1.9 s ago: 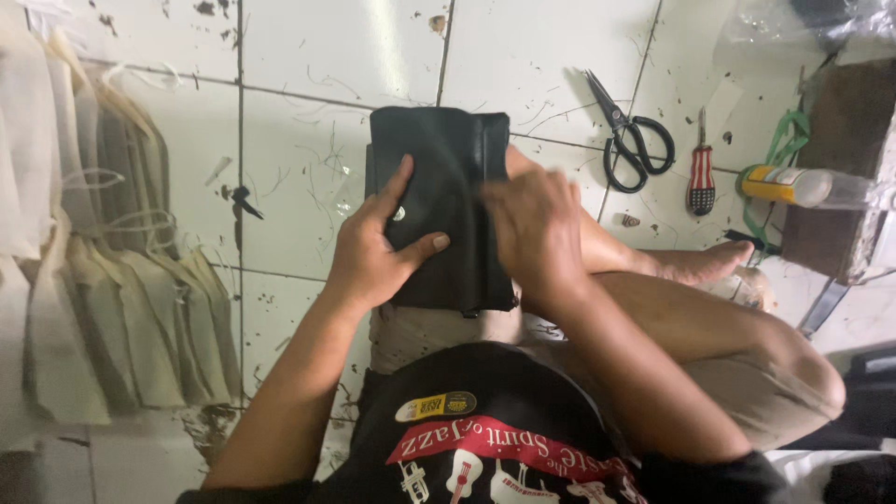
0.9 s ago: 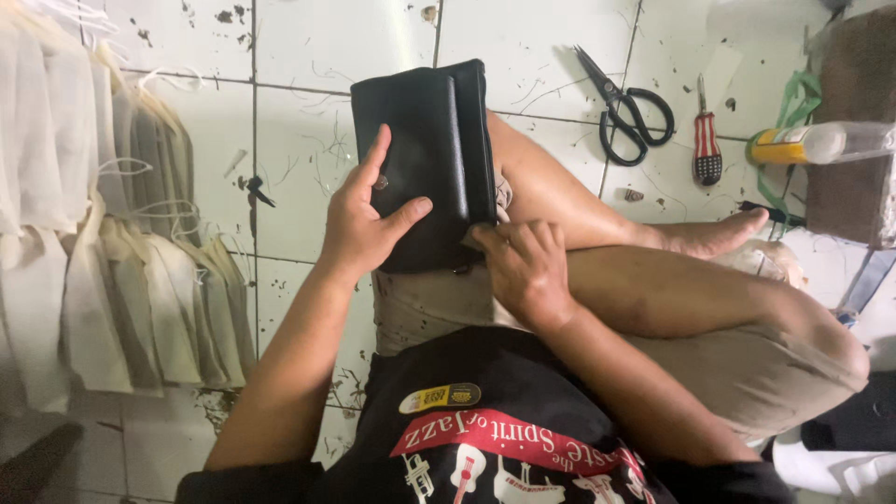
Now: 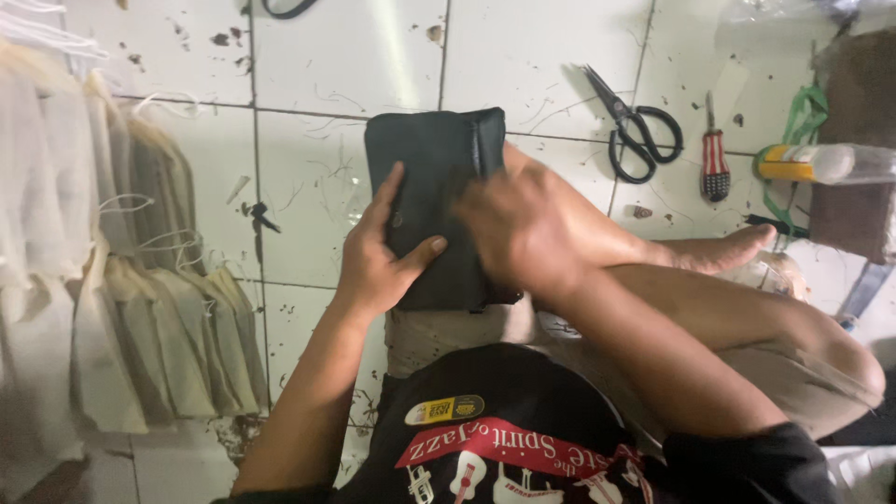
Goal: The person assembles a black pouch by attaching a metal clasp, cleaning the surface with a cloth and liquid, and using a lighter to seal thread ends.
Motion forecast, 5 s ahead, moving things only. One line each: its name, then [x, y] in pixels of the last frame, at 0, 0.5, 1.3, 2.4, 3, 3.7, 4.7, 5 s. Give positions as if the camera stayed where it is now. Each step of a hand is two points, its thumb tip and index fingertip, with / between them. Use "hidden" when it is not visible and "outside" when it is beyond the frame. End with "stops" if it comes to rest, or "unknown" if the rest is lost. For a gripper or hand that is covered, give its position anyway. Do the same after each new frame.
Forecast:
black leather pouch: [438, 207] [453, 204] [465, 226] [455, 224] stops
brownish cloth wad: [617, 164] [675, 113] stops
small grey-brown rubbing piece: [640, 211] [640, 211] [580, 171] [511, 162] [554, 180] [551, 165] [533, 163] [521, 151]
left hand: [445, 252]/[403, 172] [446, 250]/[409, 175] [466, 259]/[435, 194] [462, 246]/[430, 181] stops
right hand: [468, 228]/[457, 222] [660, 180]/[654, 157] [587, 187]/[583, 156] [519, 173]/[514, 163] [554, 192]/[570, 187] [547, 183]/[551, 160] [542, 169]/[543, 147] [529, 165]/[538, 155]

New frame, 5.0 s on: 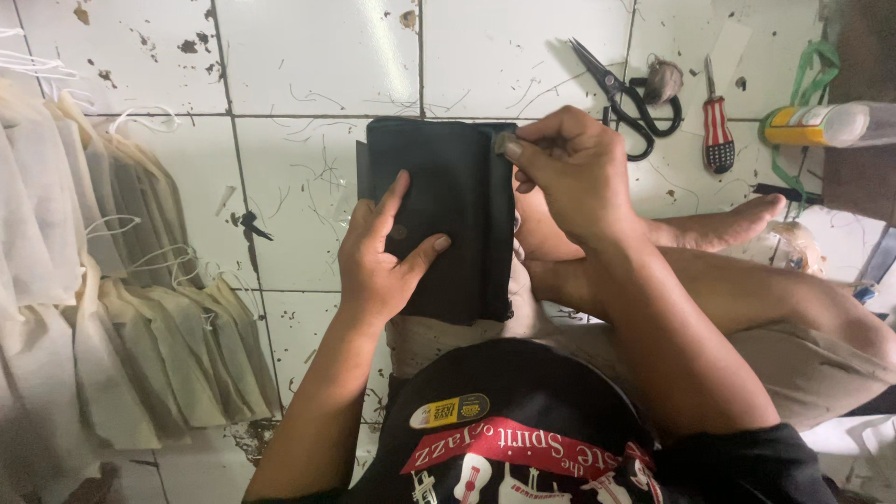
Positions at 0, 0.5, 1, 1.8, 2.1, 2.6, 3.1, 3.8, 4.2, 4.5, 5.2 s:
small grey-brown rubbing piece: [503, 143] [493, 163] [490, 149] [488, 158] [486, 248] [486, 268] [497, 187] [477, 132] [478, 110] [476, 118] [489, 110]
right hand: [513, 156]/[521, 145] [501, 171]/[501, 163] [504, 163]/[499, 154] [497, 172]/[496, 165] [498, 260]/[493, 255] [494, 277]/[494, 275] [507, 199]/[515, 214] [492, 139]/[489, 141] [492, 118]/[493, 121] [488, 127]/[484, 128] [496, 129]/[495, 129]

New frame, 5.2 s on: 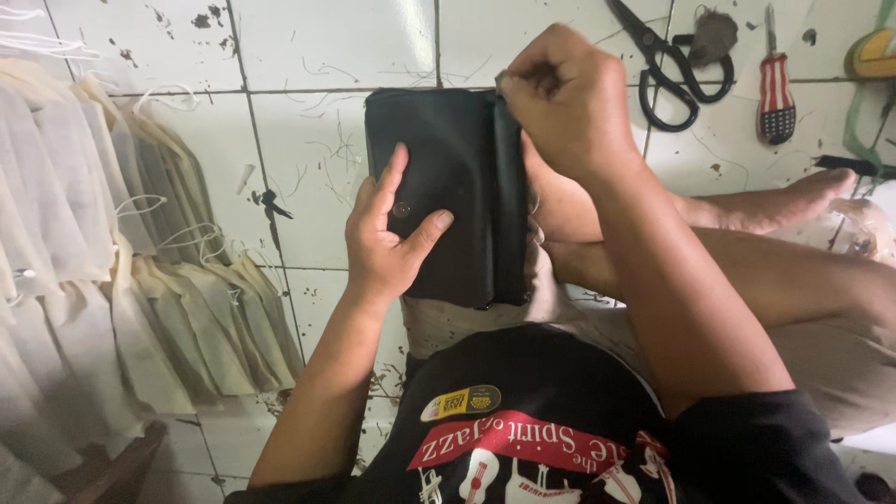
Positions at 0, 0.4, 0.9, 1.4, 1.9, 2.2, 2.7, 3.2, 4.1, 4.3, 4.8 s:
black leather pouch: [449, 195] [449, 196] [447, 197] [444, 180] stops
small grey-brown rubbing piece: [503, 78] [524, 80] [499, 198] [502, 242] [502, 266] [492, 171] [489, 171] [490, 142] [476, 91] [482, 70] [483, 78]
left hand: [447, 221]/[400, 159] [448, 226]/[399, 164] [448, 223]/[400, 164] [444, 201]/[391, 142] stops
right hand: [511, 99]/[510, 99] [529, 84]/[543, 73] [513, 209]/[504, 210] [512, 250]/[507, 247] [514, 270]/[509, 273] [505, 182]/[501, 184] [502, 182]/[499, 181] [503, 151]/[504, 155] [497, 82]/[493, 84] [496, 76]/[495, 76] [502, 87]/[497, 83]

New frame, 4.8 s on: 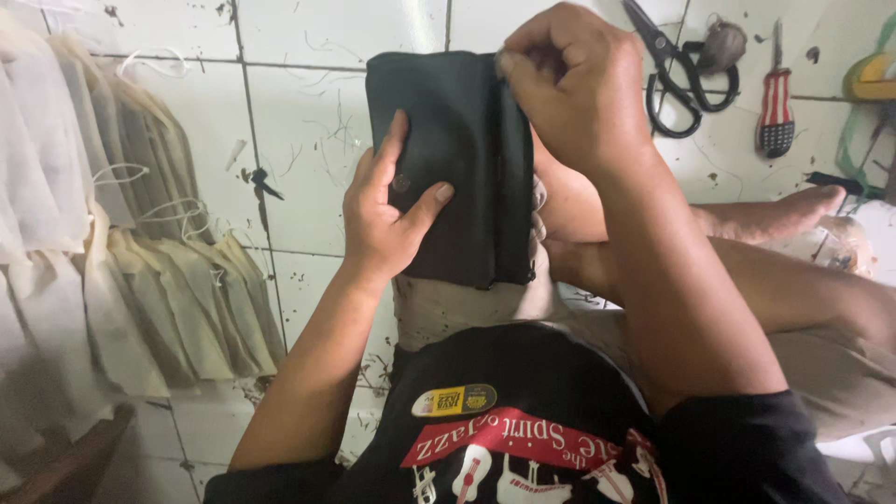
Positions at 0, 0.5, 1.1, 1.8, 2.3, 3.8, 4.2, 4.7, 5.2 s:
small grey-brown rubbing piece: [501, 62] [511, 56] [525, 40] [530, 41] [501, 81] [527, 37] [545, 135] [497, 210] [465, 218]
left hand: [449, 193]/[400, 124] [448, 193]/[400, 125] [448, 193]/[399, 125] [449, 194]/[399, 126] [448, 192]/[399, 124] [448, 194]/[399, 127] [453, 199]/[387, 138] [508, 237]/[491, 215] [386, 212]/[405, 220]
right hand: [520, 72]/[515, 67] [521, 65]/[520, 65] [535, 56]/[535, 55] [537, 54]/[539, 64] [522, 80]/[517, 87] [533, 47]/[548, 59] [558, 144]/[556, 116] [503, 219]/[504, 198] [481, 227]/[476, 211]

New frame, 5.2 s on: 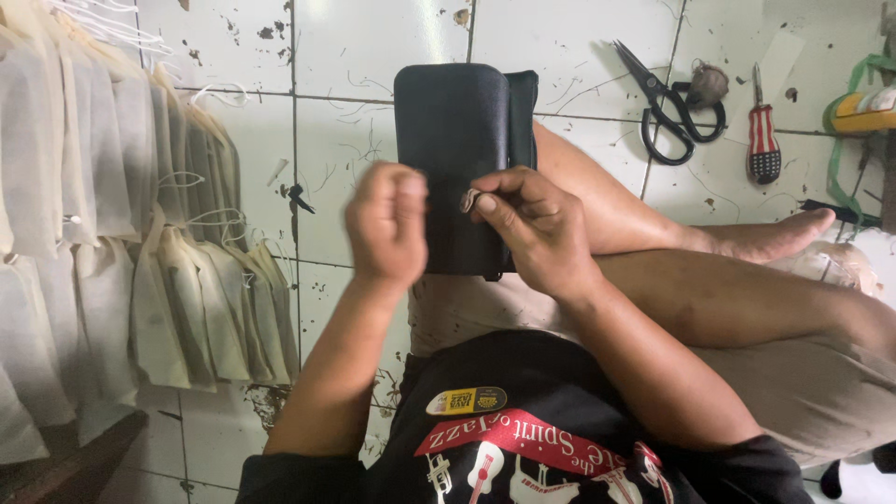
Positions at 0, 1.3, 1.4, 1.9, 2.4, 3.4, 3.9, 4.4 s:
black leather pouch: [463, 165] [449, 179] stops
small grey-brown rubbing piece: [470, 200] [535, 158] [516, 177] [498, 186] [497, 160] [500, 169] [501, 194] [497, 174]
left hand: [404, 185]/[420, 200] [498, 240]/[495, 174] [495, 236]/[488, 161] [488, 234]/[476, 162] stops
right hand: [484, 207]/[480, 195] [548, 170]/[549, 162] [530, 184]/[535, 172] [512, 188]/[508, 192] [511, 175]/[504, 172] [512, 182]/[509, 179] [514, 200]/[507, 200] [514, 182]/[506, 180]

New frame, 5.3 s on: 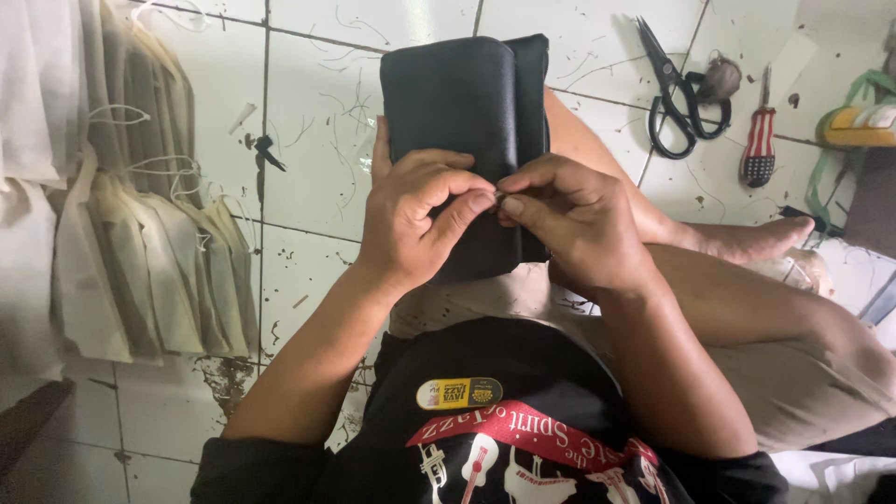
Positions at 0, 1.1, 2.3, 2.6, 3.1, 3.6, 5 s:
small grey-brown rubbing piece: [498, 197] [545, 174] [522, 193] [524, 224] [522, 224] [530, 250] [524, 232]
left hand: [490, 203]/[490, 200] [412, 269]/[415, 268] [502, 243]/[502, 166] stops
right hand: [507, 214]/[508, 196] [555, 180]/[561, 169] [537, 210]/[527, 210] [535, 229]/[527, 228] [537, 229]/[528, 229] [544, 259]/[533, 257] [538, 246]/[531, 247]

